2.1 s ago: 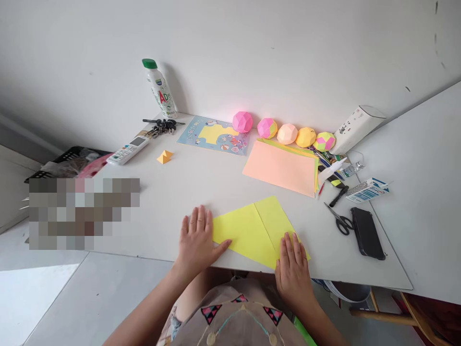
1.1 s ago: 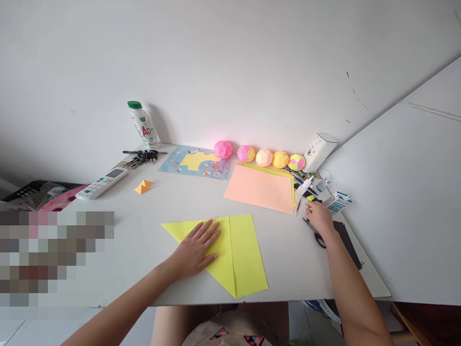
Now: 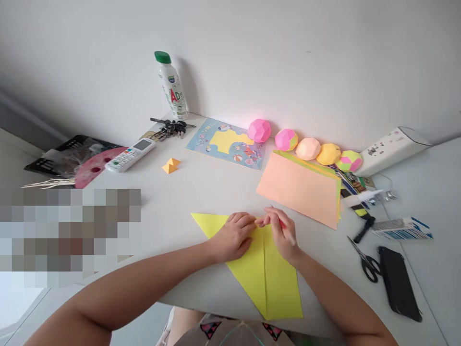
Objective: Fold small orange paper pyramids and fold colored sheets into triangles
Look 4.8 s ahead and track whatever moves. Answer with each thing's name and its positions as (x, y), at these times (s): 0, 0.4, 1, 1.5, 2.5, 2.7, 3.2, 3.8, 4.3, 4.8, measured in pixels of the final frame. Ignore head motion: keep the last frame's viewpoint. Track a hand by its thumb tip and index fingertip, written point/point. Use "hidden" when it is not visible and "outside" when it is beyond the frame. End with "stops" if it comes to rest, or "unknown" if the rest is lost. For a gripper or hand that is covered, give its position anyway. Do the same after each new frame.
yellow paper sheet: (259, 259) (257, 253) (255, 253) (251, 250) (251, 250) (251, 247) (255, 253) stops
red and white pen: (268, 220) (257, 239) (257, 246) (253, 248) (255, 248) (256, 251) (255, 250) (247, 252) stops
left hand: (250, 237)/(260, 228) (221, 233)/(224, 213) (215, 236)/(202, 211) (212, 238)/(222, 218) (218, 246)/(219, 219) (218, 243)/(211, 220) (218, 239)/(200, 219) (228, 256)/(199, 219) (226, 255)/(200, 220) (238, 278)/(217, 239)
right hand: (272, 215)/(260, 214) (256, 232)/(244, 229) (254, 236)/(241, 233) (249, 243)/(239, 237) (250, 241)/(240, 233) (250, 240)/(239, 232) (248, 240)/(239, 233) (239, 243)/(238, 234) stops

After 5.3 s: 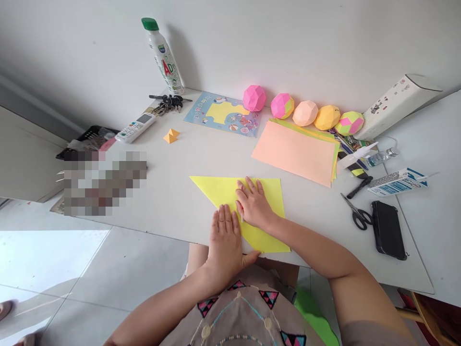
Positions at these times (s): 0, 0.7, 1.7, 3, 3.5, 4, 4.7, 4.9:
yellow paper sheet: (250, 209) (253, 210) (252, 209) (250, 204) (250, 204) (250, 200) (240, 184) (240, 184)
red and white pen: (241, 204) (242, 204) (273, 175) (271, 180) (271, 180) (284, 165) (272, 171) (272, 171)
left hand: (257, 250)/(234, 212) (213, 191)/(192, 173) (247, 191)/(254, 184) (245, 193)/(254, 182) (245, 192)/(254, 182) (245, 183)/(249, 177) (247, 213)/(245, 187) (247, 213)/(246, 186)
right hand: (237, 200)/(235, 194) (239, 199)/(236, 193) (261, 165)/(259, 172) (259, 177)/(264, 180) (259, 177)/(265, 181) (271, 158)/(275, 166) (258, 167)/(264, 170) (258, 166)/(264, 169)

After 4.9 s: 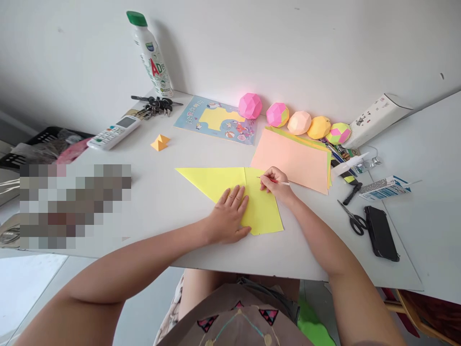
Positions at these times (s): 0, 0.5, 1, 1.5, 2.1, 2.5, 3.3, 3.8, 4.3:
yellow paper sheet: (241, 195) (239, 192) (237, 189) (236, 188) (237, 189) (241, 192) (242, 212) (240, 210) (247, 207)
red and white pen: (274, 181) (281, 237) (276, 239) (276, 239) (275, 238) (295, 201) (301, 200) (299, 202) (301, 197)
right hand: (260, 176)/(265, 179) (263, 235)/(271, 238) (259, 234)/(265, 239) (258, 234)/(265, 238) (258, 234)/(266, 238) (285, 193)/(286, 195) (294, 190)/(285, 197) (291, 193)/(283, 198) (294, 190)/(292, 185)

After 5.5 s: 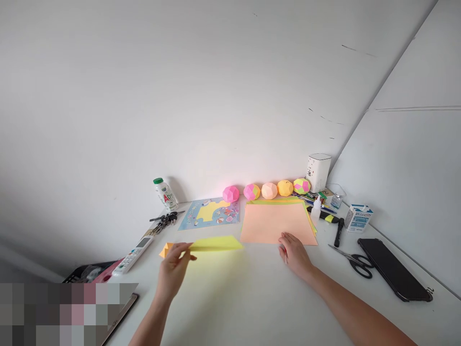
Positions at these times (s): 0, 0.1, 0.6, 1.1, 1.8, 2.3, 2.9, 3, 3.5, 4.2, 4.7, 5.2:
yellow paper sheet: (207, 245) (203, 228) (204, 222) stops
red and white pen: (284, 250) (283, 250) (283, 252) (284, 255) (296, 250) (292, 257) (284, 262) (284, 259) (283, 262) (281, 307) (283, 261) (283, 245)
peach paper sheet: (277, 223) (277, 224) (276, 226) (274, 229) (271, 231) (272, 230) (274, 231) (274, 231) (274, 231) (262, 290) (288, 315) (288, 311)
left hand: (189, 249)/(195, 246) (179, 238)/(182, 235) (214, 228)/(211, 227) (240, 252)/(243, 239) (246, 274)/(250, 259) (244, 270)/(248, 257) (243, 264)/(247, 261) (243, 261)/(244, 260) (244, 254)/(249, 252) (230, 323)/(225, 290) (223, 331)/(229, 307) (226, 325)/(232, 301)
right hand: (282, 247)/(277, 246) (282, 247)/(277, 246) (282, 247)/(280, 254) (285, 251)/(284, 261) (292, 244)/(292, 245) (289, 249)/(289, 251) (277, 260)/(271, 254) (279, 257)/(272, 253) (277, 258)/(273, 258) (269, 313)/(286, 306) (271, 261)/(268, 254) (274, 250)/(270, 248)

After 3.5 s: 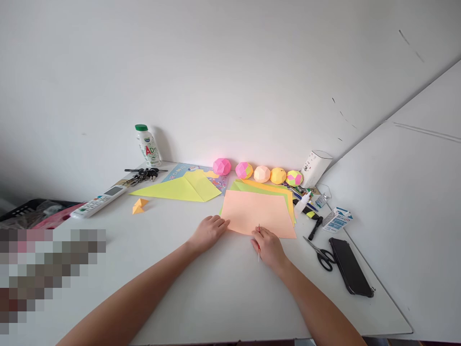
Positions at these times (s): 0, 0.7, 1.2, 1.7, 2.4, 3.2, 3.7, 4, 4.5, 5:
red and white pen: (259, 243) (249, 282) (261, 242) (265, 229) (249, 257) stops
peach paper sheet: (256, 213) (233, 263) (248, 287) (248, 284) (239, 276) (238, 266) stops
left hand: (223, 228)/(228, 227) (197, 287)/(199, 258) (188, 291)/(199, 272) (192, 287)/(203, 268) (202, 287)/(211, 272) (214, 301)/(215, 271) stops
right hand: (255, 238)/(251, 238) (237, 285)/(254, 282) (249, 240)/(247, 233) (255, 231)/(251, 228) (239, 256)/(241, 257) (245, 253)/(239, 251) (247, 252)/(242, 250) (250, 253)/(241, 248) (250, 254)/(239, 247) (250, 253)/(238, 244)

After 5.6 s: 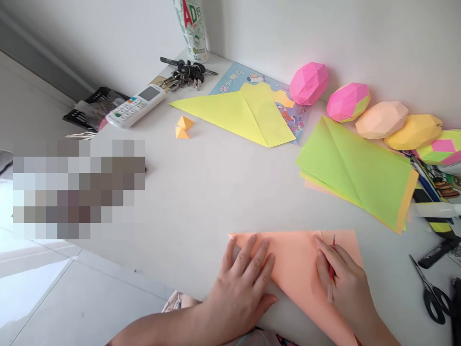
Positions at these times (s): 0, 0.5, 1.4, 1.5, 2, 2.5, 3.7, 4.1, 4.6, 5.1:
left hand: (276, 295)/(273, 257) (276, 299)/(273, 254) (259, 314)/(249, 249) (258, 311)/(249, 249) (257, 307)/(249, 250) (258, 308)/(250, 249) (257, 311)/(245, 246) (257, 310)/(244, 246) (259, 306)/(249, 244) (258, 301)/(252, 246)
right hand: (328, 258)/(314, 237) (327, 257)/(314, 237) (330, 256)/(314, 238) (330, 257)/(314, 238) (330, 255)/(314, 235) (331, 254)/(314, 236) (329, 254)/(314, 235) (331, 257)/(313, 238) (333, 263)/(310, 240) (334, 267)/(314, 235)

